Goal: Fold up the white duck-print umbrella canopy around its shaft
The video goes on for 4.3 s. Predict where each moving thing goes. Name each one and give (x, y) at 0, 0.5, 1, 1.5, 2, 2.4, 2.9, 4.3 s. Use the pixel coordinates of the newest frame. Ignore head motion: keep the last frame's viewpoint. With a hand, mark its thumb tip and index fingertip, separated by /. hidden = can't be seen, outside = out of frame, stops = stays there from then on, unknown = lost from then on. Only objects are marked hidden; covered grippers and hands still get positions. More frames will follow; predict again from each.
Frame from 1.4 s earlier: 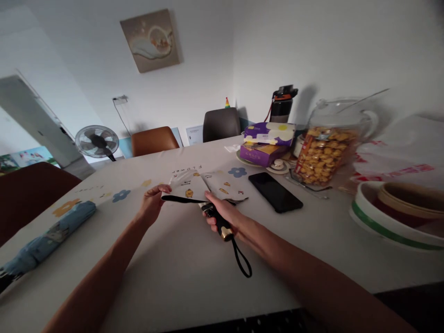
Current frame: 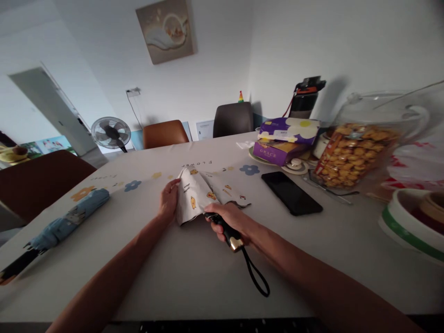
white duck-print umbrella: (204, 201) (208, 198) (212, 194) (209, 195) (209, 200) (210, 197) (216, 191) (214, 200)
left hand: (179, 185)/(179, 180) (193, 173)/(191, 167) (211, 178)/(210, 182) (205, 175)/(212, 177) (207, 182)/(211, 185) (208, 180)/(213, 181) unknown
right hand: (206, 207)/(210, 217) (205, 208)/(210, 218) (206, 206)/(212, 216) (202, 210)/(204, 218) (201, 211)/(202, 220) (203, 210)/(205, 217) (211, 196)/(210, 205) (206, 208)/(210, 216)

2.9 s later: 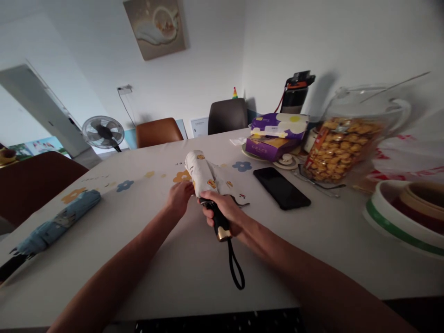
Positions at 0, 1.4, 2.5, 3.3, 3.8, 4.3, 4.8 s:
white duck-print umbrella: (206, 188) (205, 197) (202, 198) (199, 194) (199, 194) (191, 203) (191, 199)
right hand: (201, 193)/(200, 202) (196, 206)/(200, 213) (193, 206)/(195, 213) (200, 189)/(202, 204) (199, 199)/(204, 206) (190, 212)/(194, 219) (191, 206)/(196, 215)

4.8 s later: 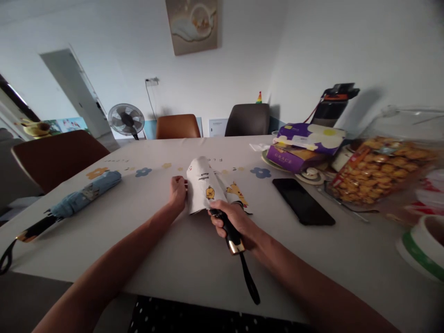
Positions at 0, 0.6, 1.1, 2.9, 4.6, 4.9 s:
white duck-print umbrella: (211, 195) (219, 194) (213, 194) (223, 205) (211, 201) (208, 203)
left hand: (184, 179)/(184, 177) (218, 168)/(221, 173) (213, 168)/(224, 172) (251, 177)/(261, 173) (213, 184)/(213, 178) (209, 182)/(210, 187)
right hand: (210, 202)/(214, 212) (212, 204)/(217, 213) (209, 198)/(204, 201) (214, 198)/(208, 201) (206, 210)/(210, 219) (202, 218)/(206, 226)

